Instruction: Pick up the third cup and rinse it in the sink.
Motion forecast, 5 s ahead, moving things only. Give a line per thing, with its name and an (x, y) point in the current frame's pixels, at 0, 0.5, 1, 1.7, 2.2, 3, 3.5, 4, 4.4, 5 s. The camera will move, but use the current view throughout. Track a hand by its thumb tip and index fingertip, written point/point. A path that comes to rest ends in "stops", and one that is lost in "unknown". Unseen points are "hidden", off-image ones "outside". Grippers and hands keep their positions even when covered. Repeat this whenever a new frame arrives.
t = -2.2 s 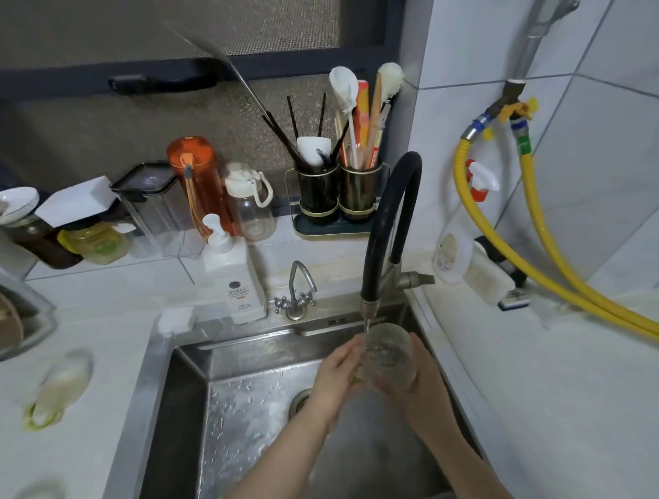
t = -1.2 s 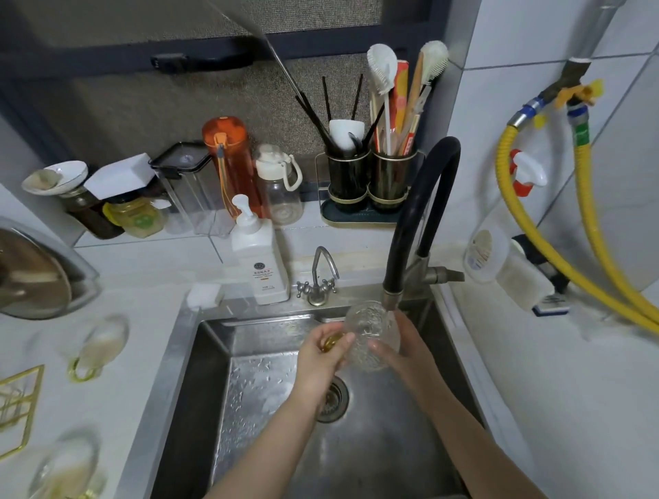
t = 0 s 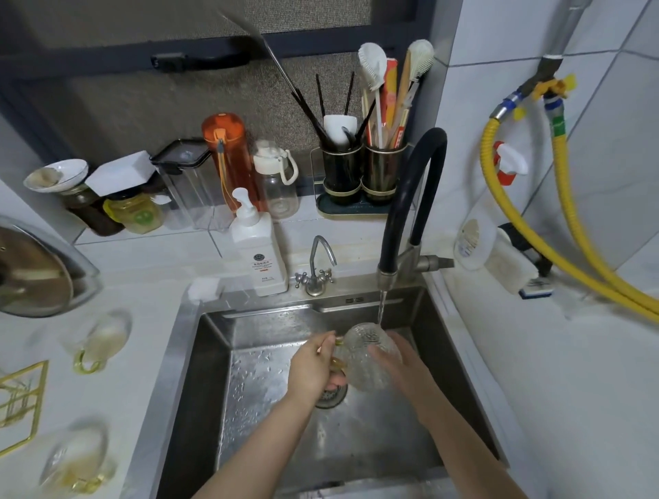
glass cup with yellow handle: (368, 355) (370, 345) (376, 330) (395, 332) (369, 319) (364, 304) (365, 316) (365, 311) (368, 308) (372, 314)
left hand: (333, 334)/(338, 332) (346, 341)/(335, 325) (342, 327)/(348, 324) (360, 325)/(366, 323) (347, 311)/(346, 308) (362, 294)/(352, 287) (361, 298)/(362, 298) (357, 287)/(371, 302) (368, 292)/(354, 277) (362, 289)/(363, 286)
right hand: (365, 344)/(371, 334) (367, 350)/(379, 331) (367, 351)/(381, 314) (394, 335)/(404, 316) (376, 327)/(373, 312) (353, 324)/(340, 316) (356, 311)/(344, 324) (358, 313)/(344, 304) (363, 326)/(351, 317) (362, 325)/(354, 333)

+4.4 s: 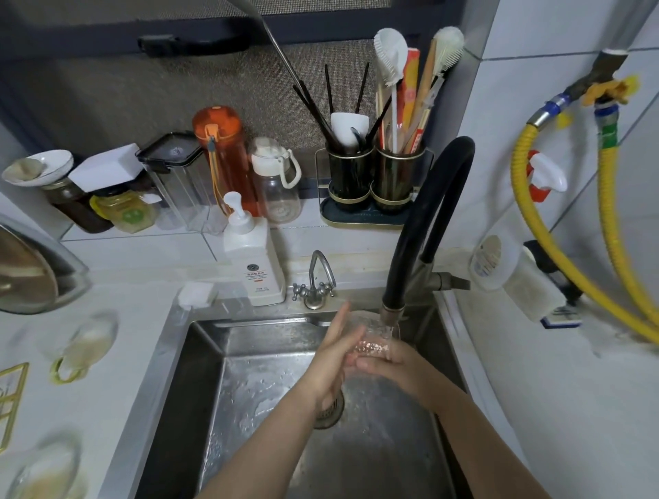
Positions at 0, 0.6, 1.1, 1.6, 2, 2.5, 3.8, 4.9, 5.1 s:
glass cup with yellow handle: (369, 340) (373, 345) (362, 341) (368, 357) (368, 359) (365, 352) (359, 358) (381, 367) (377, 378)
left hand: (370, 323)/(355, 300) (364, 316)/(365, 310) (350, 307)/(354, 306) (361, 313)/(370, 321) (363, 320)/(378, 330) (352, 312)/(366, 323) (362, 328)/(361, 321) (360, 341)/(371, 335) (355, 343)/(363, 336)
right hand: (361, 361)/(349, 347) (360, 359)/(350, 368) (351, 364)/(344, 356) (352, 340)/(339, 326) (369, 361)/(355, 360) (356, 357)/(342, 356) (360, 348)/(353, 361) (361, 386)/(383, 345) (359, 392)/(381, 348)

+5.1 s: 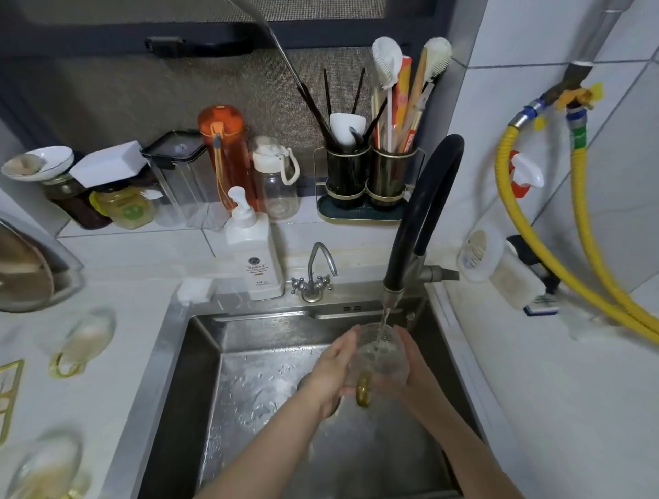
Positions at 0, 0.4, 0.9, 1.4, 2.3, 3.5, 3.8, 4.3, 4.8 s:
glass cup with yellow handle: (377, 359) (361, 352) (383, 358) (429, 364) (429, 352) (436, 331) (414, 361) (339, 452) outside
left hand: (356, 328)/(363, 323) (361, 330)/(340, 308) (354, 323)/(356, 327) (389, 318)/(392, 315) (395, 321)/(387, 334) (357, 329)/(359, 333) (343, 352)/(343, 352) (323, 434)/(303, 386) (271, 459)/(251, 404)
right hand: (362, 371)/(380, 332) (358, 340)/(369, 309) (376, 331)/(369, 315) (398, 336)/(393, 320) (398, 339)/(406, 315) (420, 312)/(414, 294) (377, 377)/(396, 324) (338, 449)/(349, 373) (270, 475)/(283, 398)

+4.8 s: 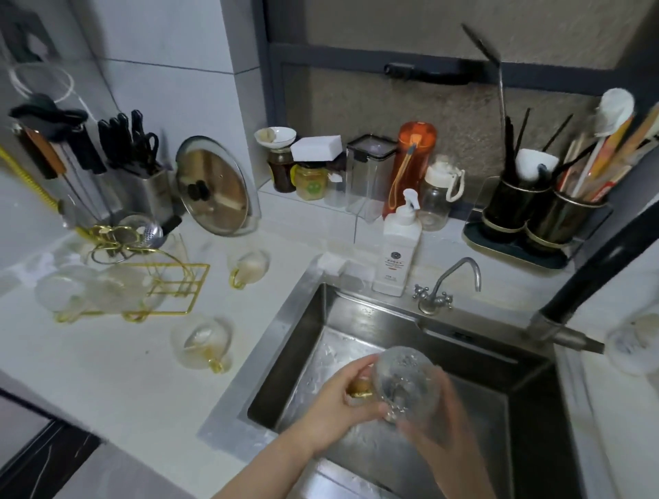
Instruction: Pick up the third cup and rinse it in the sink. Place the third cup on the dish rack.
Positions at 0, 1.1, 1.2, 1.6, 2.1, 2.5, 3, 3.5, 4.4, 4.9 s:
glass cup with yellow handle: (405, 384) (155, 286) (159, 290) (172, 302) (178, 304) (120, 250) stops
gold wire cup rack: (139, 280) (139, 280) (139, 280) (139, 280) (139, 280) (139, 271) (141, 273) (115, 272) (74, 301) (63, 302)
left hand: (384, 409)/(376, 360) (101, 292)/(86, 264) (111, 295)/(96, 268) (135, 301)/(122, 284) (137, 304)/(131, 287) (106, 237)/(114, 236) (106, 232)/(116, 231) (85, 240)/(76, 229) (41, 243)/(50, 247) (53, 242)/(67, 246)
right hand: (387, 417)/(411, 365) (116, 304)/(127, 255) (121, 301)/(135, 256) (156, 304)/(156, 267) (154, 305)/(166, 272) (153, 260)/(157, 248) (152, 257)/(151, 245) (141, 254)/(145, 230) (36, 302)/(55, 302) (25, 314)/(49, 314)

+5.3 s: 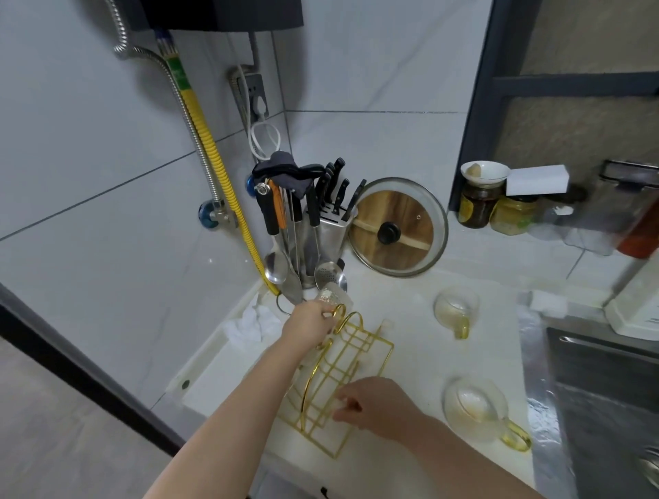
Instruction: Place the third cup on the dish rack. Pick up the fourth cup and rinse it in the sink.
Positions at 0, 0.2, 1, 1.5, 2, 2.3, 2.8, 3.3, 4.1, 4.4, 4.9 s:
glass cup with yellow handle: (476, 409) (476, 409) (473, 407) (475, 407) (618, 429) outside outside outside outside outside outside
gold wire cup rack: (336, 378) (339, 383) (349, 351) stops
left hand: (335, 315)/(338, 308) (342, 319)/(347, 311) (465, 417)/(434, 364) (500, 434)/(456, 379) outside/(609, 392) outside outside outside outside outside outside
right hand: (331, 409)/(341, 399) (336, 417)/(339, 399) (497, 423)/(494, 389) (510, 426)/(516, 434) outside outside outside outside outside outside outside

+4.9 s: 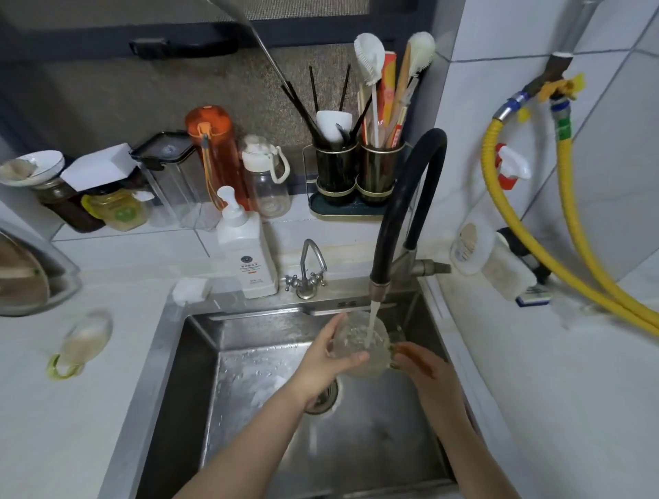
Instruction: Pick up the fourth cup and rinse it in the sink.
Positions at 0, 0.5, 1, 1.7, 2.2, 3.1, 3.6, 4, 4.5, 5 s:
glass cup with yellow handle: (361, 344) (370, 342) (381, 349) (352, 358) (324, 347) (363, 341) (349, 332) (365, 335) (374, 341) (366, 338)
left hand: (368, 359)/(351, 314) (379, 347)/(361, 313) (389, 338)/(366, 315) (349, 334)/(337, 338) (329, 336)/(301, 323) (374, 330)/(351, 303) (367, 327)/(326, 297) (358, 310)/(341, 300) (368, 315)/(362, 310) (370, 308)/(363, 302)
right hand: (395, 355)/(393, 349) (402, 350)/(398, 346) (413, 355)/(410, 351) (384, 353)/(380, 361) (349, 328)/(347, 329) (391, 349)/(387, 349) (377, 353)/(370, 348) (367, 334)/(360, 324) (354, 341)/(344, 330) (344, 358)/(346, 358)

